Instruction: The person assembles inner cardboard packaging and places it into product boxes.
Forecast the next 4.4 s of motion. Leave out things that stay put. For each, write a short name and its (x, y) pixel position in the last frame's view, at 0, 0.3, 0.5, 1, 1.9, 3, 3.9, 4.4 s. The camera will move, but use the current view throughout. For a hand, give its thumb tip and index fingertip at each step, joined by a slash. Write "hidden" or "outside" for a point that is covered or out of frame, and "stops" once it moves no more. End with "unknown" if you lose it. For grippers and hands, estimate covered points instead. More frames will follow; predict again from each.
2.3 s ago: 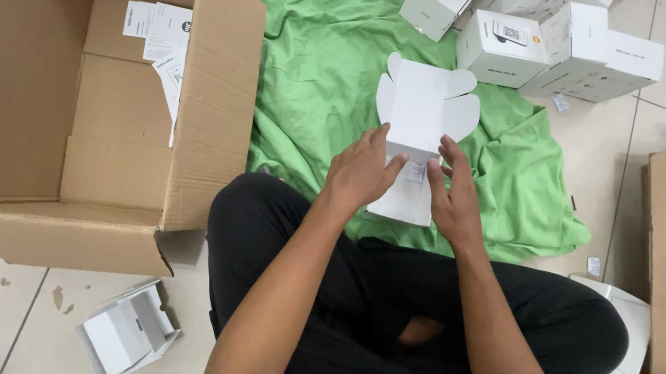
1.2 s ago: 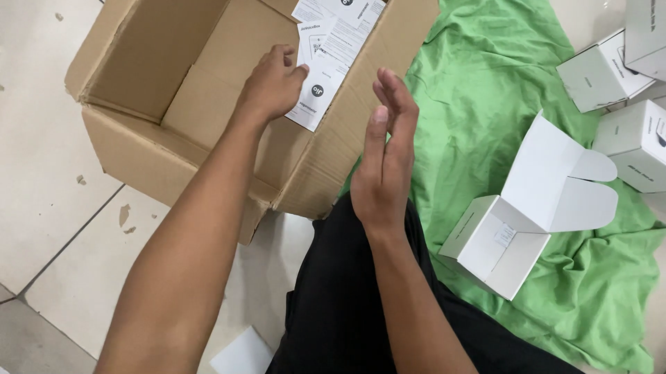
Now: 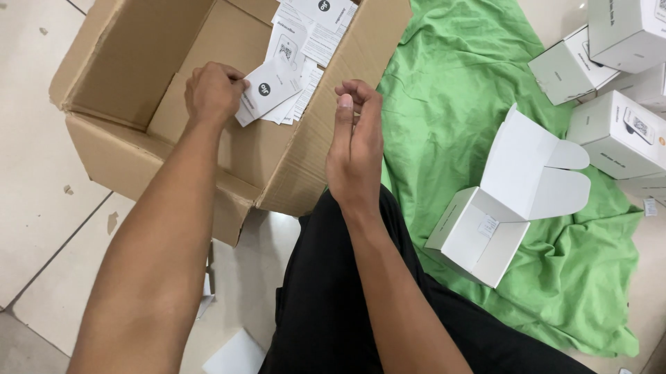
Jio logo warranty card: (266, 91) (251, 95) (237, 113) (257, 145) (246, 164) (343, 113) (363, 90) (403, 93)
Jio logo warranty card: hidden hidden hidden hidden (276, 69) (214, 130) (215, 111) (215, 111)
QR code leaflet: (286, 49) (286, 49) (286, 49) (286, 49) (286, 49) (286, 49) (269, 55) (324, 10)
left hand: (244, 85)/(244, 81) (231, 84)/(228, 71) (214, 103)/(212, 91) (268, 89)/(266, 77) (228, 54)/(235, 52) (201, 79)/(200, 69) (281, 82)/(245, 50) outside
right hand: (347, 97)/(345, 87) (344, 98)/(342, 90) (340, 101)/(338, 92) (290, 128)/(314, 91) (317, 103)/(306, 96) (373, 113)/(405, 87) (383, 108)/(382, 95) (394, 109)/(432, 89)

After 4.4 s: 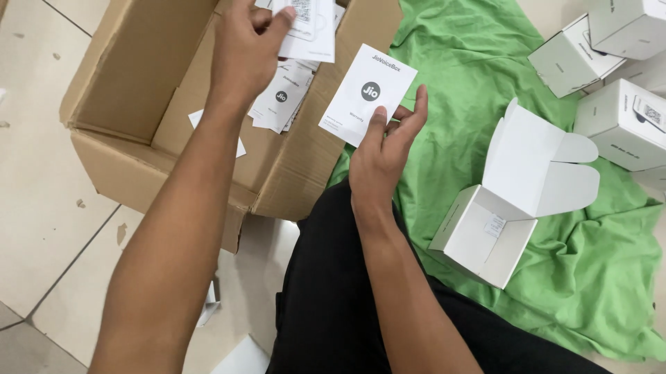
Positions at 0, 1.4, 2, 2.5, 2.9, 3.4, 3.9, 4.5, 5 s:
Jio logo warranty card: (368, 96) (572, 301) (519, 282) hidden hidden hidden hidden hidden hidden
QR code leaflet: (304, 21) (591, 272) (530, 252) (501, 245) (485, 238) stops
left hand: (290, 11)/(277, 11) (599, 277)/(582, 251) (540, 256)/(530, 236) (514, 251)/(512, 220) (486, 263)/(483, 263) (557, 260)/(547, 247) (498, 225)/(502, 209) (488, 236)/(490, 220) (501, 239)/(491, 213)
right hand: (381, 111)/(419, 88) (611, 292)/(603, 268) (583, 284)/(581, 268) (554, 284)/(550, 272) (555, 282)/(551, 271) (553, 284)/(550, 274) (555, 281)/(556, 264) (541, 285)/(539, 286) (545, 284)/(541, 279)

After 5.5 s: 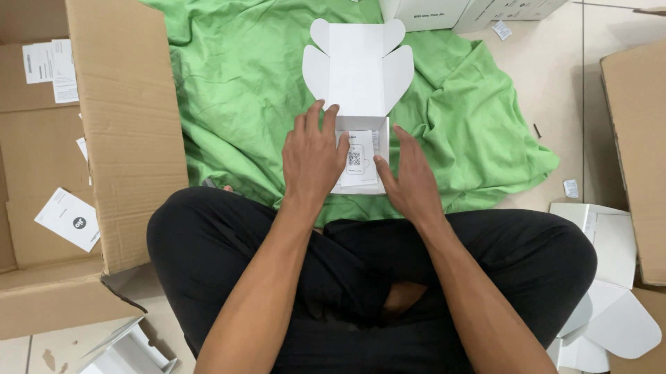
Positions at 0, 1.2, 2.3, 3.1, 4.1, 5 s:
folded white cardboard insert: hidden hidden outside outside outside (386, 127)
left hand: (342, 138)/(329, 108) outside outside outside outside (364, 146)/(360, 144)
right hand: (377, 160)/(398, 127) outside outside outside outside (397, 187)/(417, 143)

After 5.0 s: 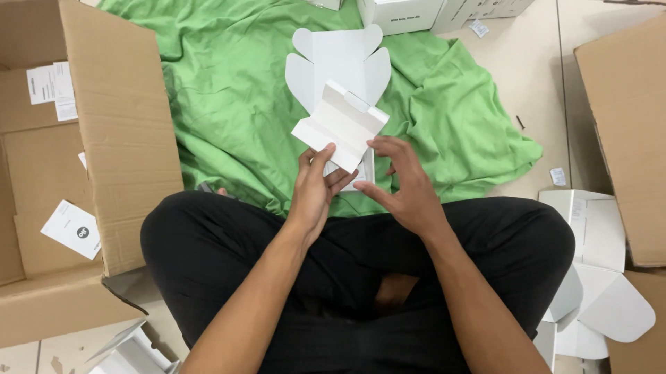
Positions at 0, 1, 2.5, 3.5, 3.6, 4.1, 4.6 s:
folded white cardboard insert: (340, 127) (326, 155) (331, 158) stops
left hand: (326, 147)/(328, 146) (312, 177)/(298, 138) (315, 177)/(318, 168) (312, 184)/(315, 184) (314, 181)/(316, 179) (335, 185)/(322, 187) (333, 187)/(319, 190)
right hand: (359, 182)/(373, 140) (357, 176)/(357, 156) (348, 181)/(350, 162) (348, 183)/(352, 164) (348, 179)/(351, 161) (350, 171)/(349, 155) (344, 177)/(349, 162)

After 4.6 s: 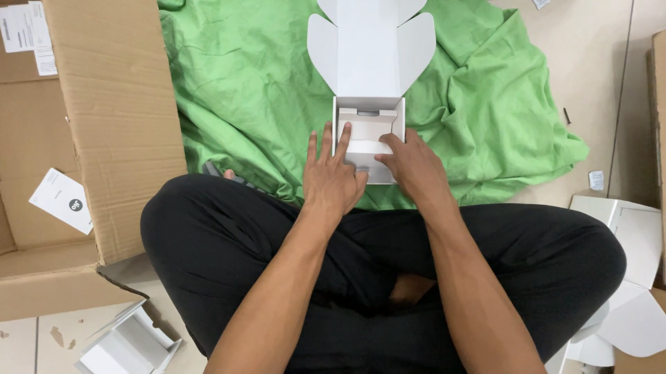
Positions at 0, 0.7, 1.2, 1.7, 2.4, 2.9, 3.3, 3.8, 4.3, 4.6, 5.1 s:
left hand: (362, 171)/(345, 171) (363, 171)/(347, 171) (346, 160)/(345, 159) (352, 159)/(342, 158) (362, 133)/(359, 113) (351, 122)/(362, 99) (351, 125)/(364, 104) (359, 125)/(364, 104) (359, 126)/(361, 105) (359, 127)/(356, 101) (358, 125)/(356, 98)
right hand: (376, 161)/(384, 143) (379, 144)/(385, 130) (380, 137)/(385, 126) (380, 162)/(385, 131) (403, 133)/(413, 101) (382, 155)/(402, 108) (386, 159)/(405, 114) (384, 161)/(406, 111) (393, 167)/(410, 125) (401, 161)/(417, 121) (416, 157)/(425, 120)

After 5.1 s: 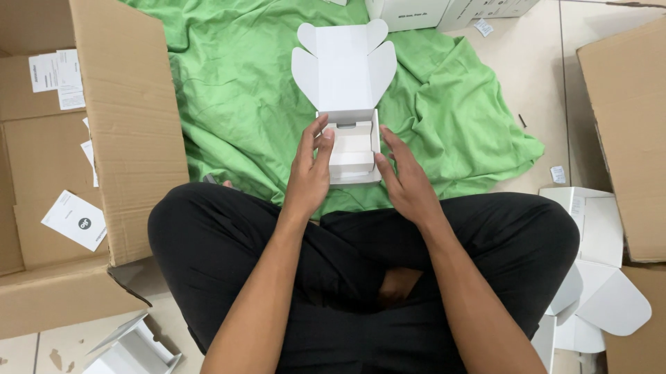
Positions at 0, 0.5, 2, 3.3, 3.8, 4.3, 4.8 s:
white cardboard cover insert with finger hole: hidden hidden hidden outside (443, 112) (353, 138) (364, 151)
left hand: (329, 132)/(327, 115) (372, 128)/(365, 101) outside (660, 164)/(591, 120) (394, 143)/(396, 124) (320, 157)/(322, 129) (329, 157)/(326, 130)
right hand: (379, 156)/(383, 127) (428, 136)/(447, 96) outside outside (524, 134)/(512, 101) (411, 153)/(388, 153) (406, 154)/(388, 138)

